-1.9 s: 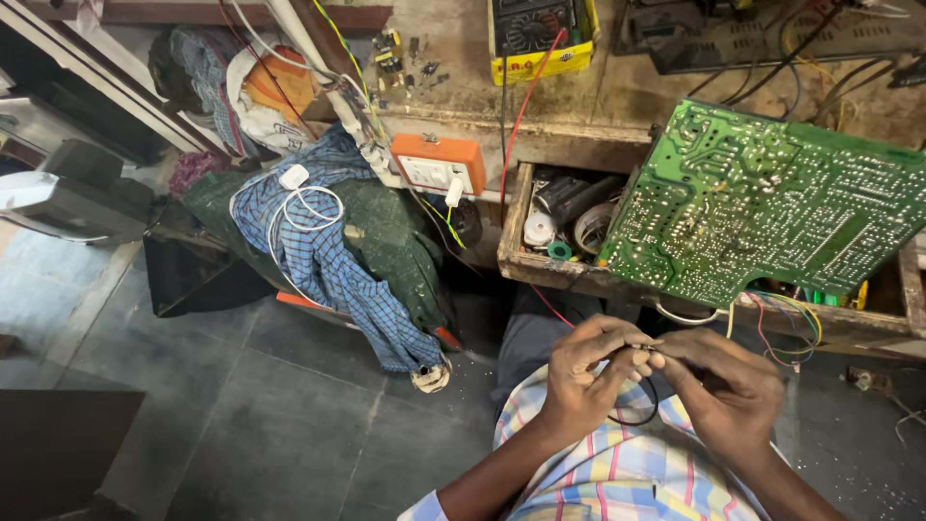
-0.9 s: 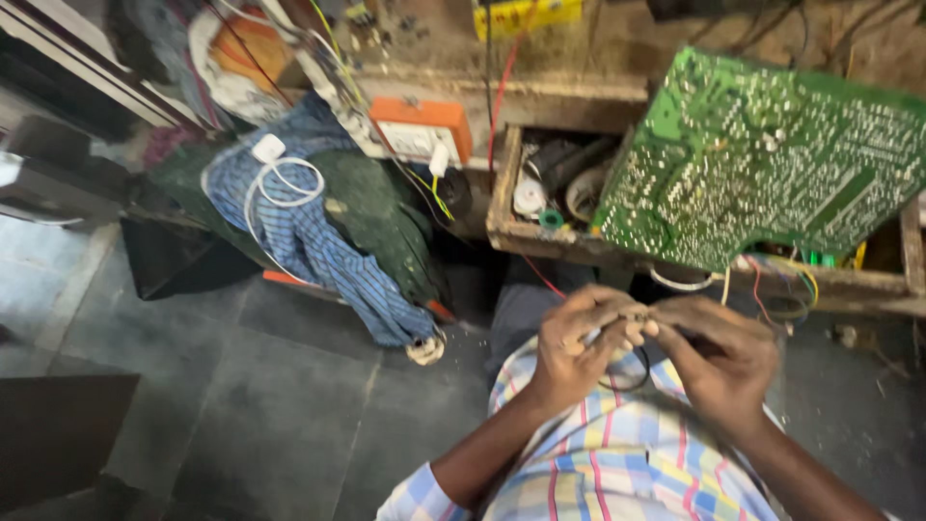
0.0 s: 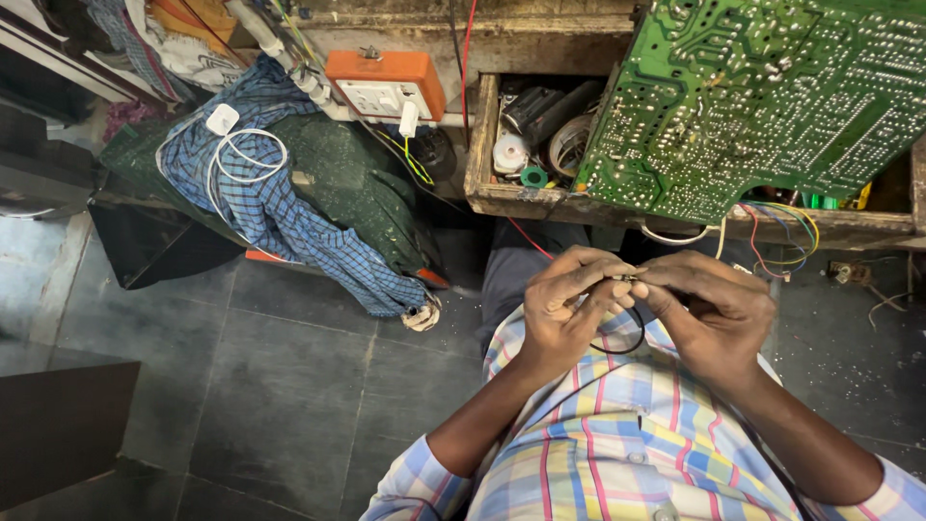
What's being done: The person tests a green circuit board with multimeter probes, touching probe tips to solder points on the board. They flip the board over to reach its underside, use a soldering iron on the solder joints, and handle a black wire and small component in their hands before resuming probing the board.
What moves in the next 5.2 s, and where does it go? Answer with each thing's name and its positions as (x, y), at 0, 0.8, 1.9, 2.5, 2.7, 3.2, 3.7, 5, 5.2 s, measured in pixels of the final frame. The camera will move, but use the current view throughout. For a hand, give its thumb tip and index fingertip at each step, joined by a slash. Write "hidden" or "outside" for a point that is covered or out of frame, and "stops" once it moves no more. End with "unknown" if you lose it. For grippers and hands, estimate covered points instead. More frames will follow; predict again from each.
red and black multimeter probe: hidden hidden (642, 297) (648, 303) (636, 282) (719, 238) (703, 184) (681, 156) (682, 155)
off-white multimeter probe with black lead: hidden (628, 290) (639, 259) (595, 259) (589, 246) (502, 141) (540, 140) stops
small black electronic component: (624, 276) (611, 267) hidden (536, 4) stops
left hand: (614, 281)/(627, 265) (606, 275)/(616, 258) (547, 13)/outside (581, 262)/(611, 219) (579, 249)/(600, 203) (549, 123)/(552, 105) (592, 122)/(588, 102) stops
right hand: (641, 285)/(639, 271) (636, 289)/(636, 277) (648, 289)/(642, 277) (615, 259)/(606, 239) (609, 265)/(597, 234) (728, 202)/(726, 157) (667, 157)/(676, 137) (642, 140)/(651, 124) (642, 140)/(649, 125)

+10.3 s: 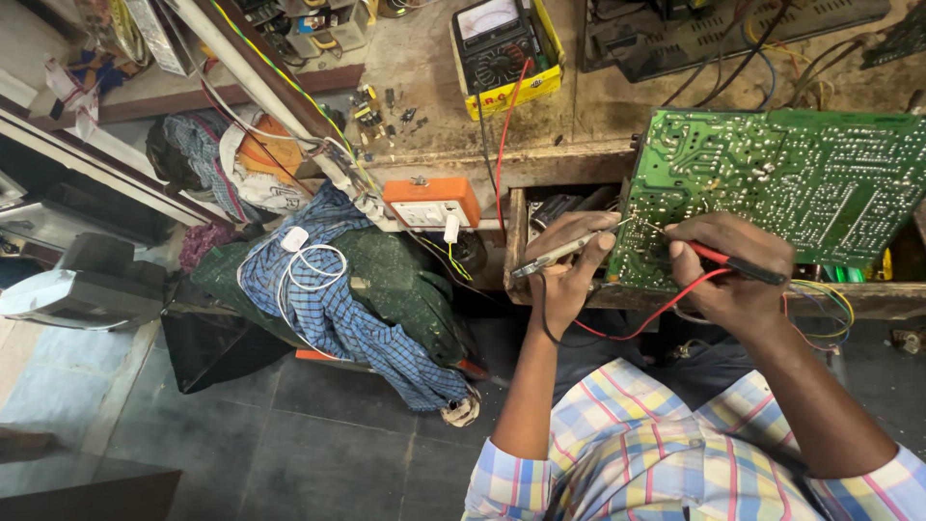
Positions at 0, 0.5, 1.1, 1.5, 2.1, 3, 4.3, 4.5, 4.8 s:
red and black multimeter probe: (723, 259) (711, 262) (709, 269) (705, 268) (706, 269) (697, 270) stops
off-white multimeter probe with black lead: (558, 252) (558, 252) (559, 252) (560, 253) (567, 255) (568, 252) (573, 232) stops
left hand: (612, 237)/(610, 221) (611, 238)/(610, 222) (611, 238)/(610, 222) (613, 240)/(610, 222) (619, 241)/(613, 222) (622, 239)/(615, 223) (625, 225)/(617, 218) stops

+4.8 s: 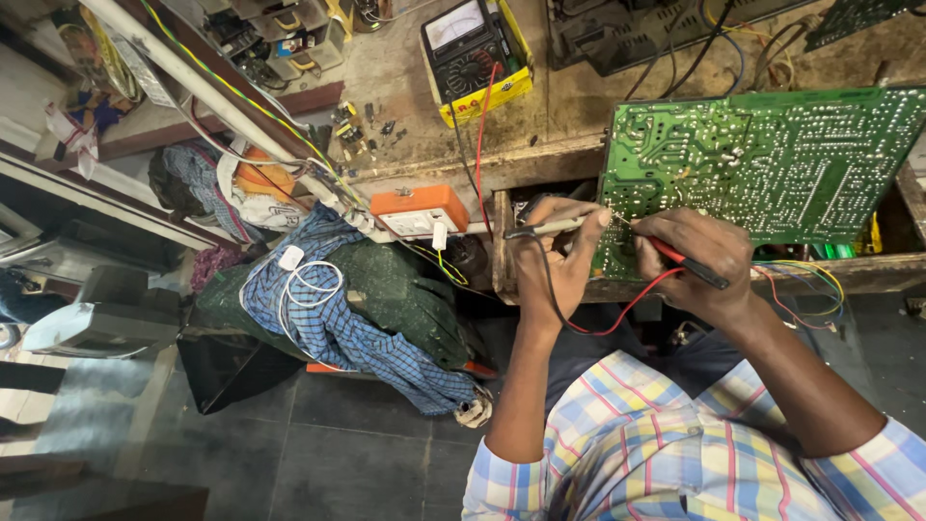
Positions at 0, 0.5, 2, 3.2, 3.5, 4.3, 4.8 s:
off-white multimeter probe with black lead: (556, 226) (560, 220) (556, 228) (556, 230) (541, 247) stops
left hand: (604, 214)/(596, 210) (607, 211)/(595, 208) (607, 217)/(595, 213) (603, 219)/(596, 215) (584, 228)/(589, 217) stops

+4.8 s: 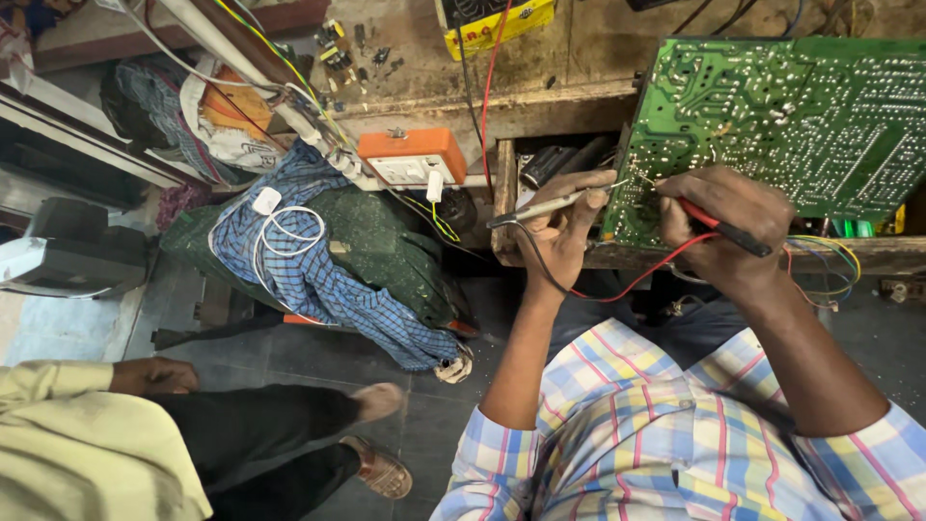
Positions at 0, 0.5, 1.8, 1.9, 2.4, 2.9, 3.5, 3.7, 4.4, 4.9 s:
red and black multimeter probe: (715, 224) (714, 229) (702, 227) (702, 227) (696, 229) (699, 227) (696, 237) (707, 231) stops

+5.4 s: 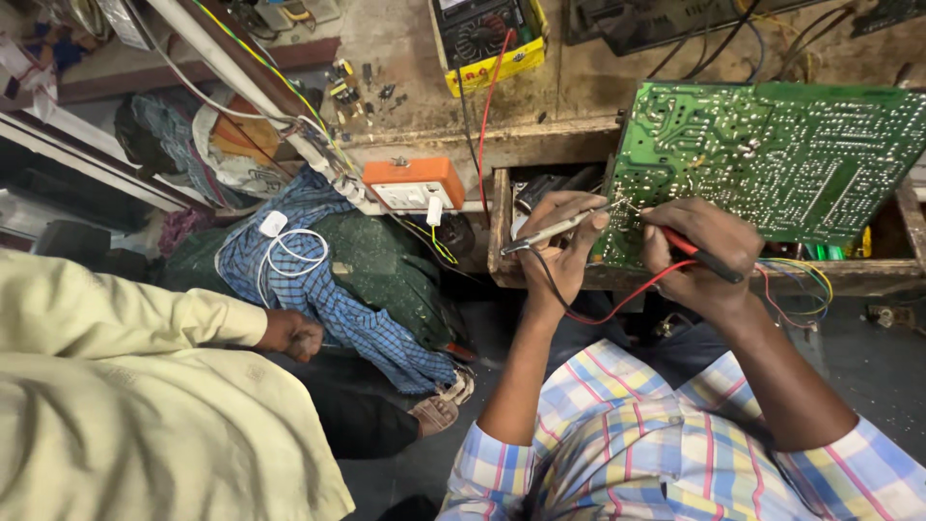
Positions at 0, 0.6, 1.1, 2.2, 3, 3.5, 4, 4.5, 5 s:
red and black multimeter probe: (692, 250) (693, 249) (718, 251) (695, 266) (693, 261) (694, 258) stops
right hand: (652, 224)/(650, 213) (653, 224)/(652, 214) (673, 222)/(677, 222) (652, 244)/(652, 234) (652, 237)/(653, 227) (653, 231)/(652, 223) stops

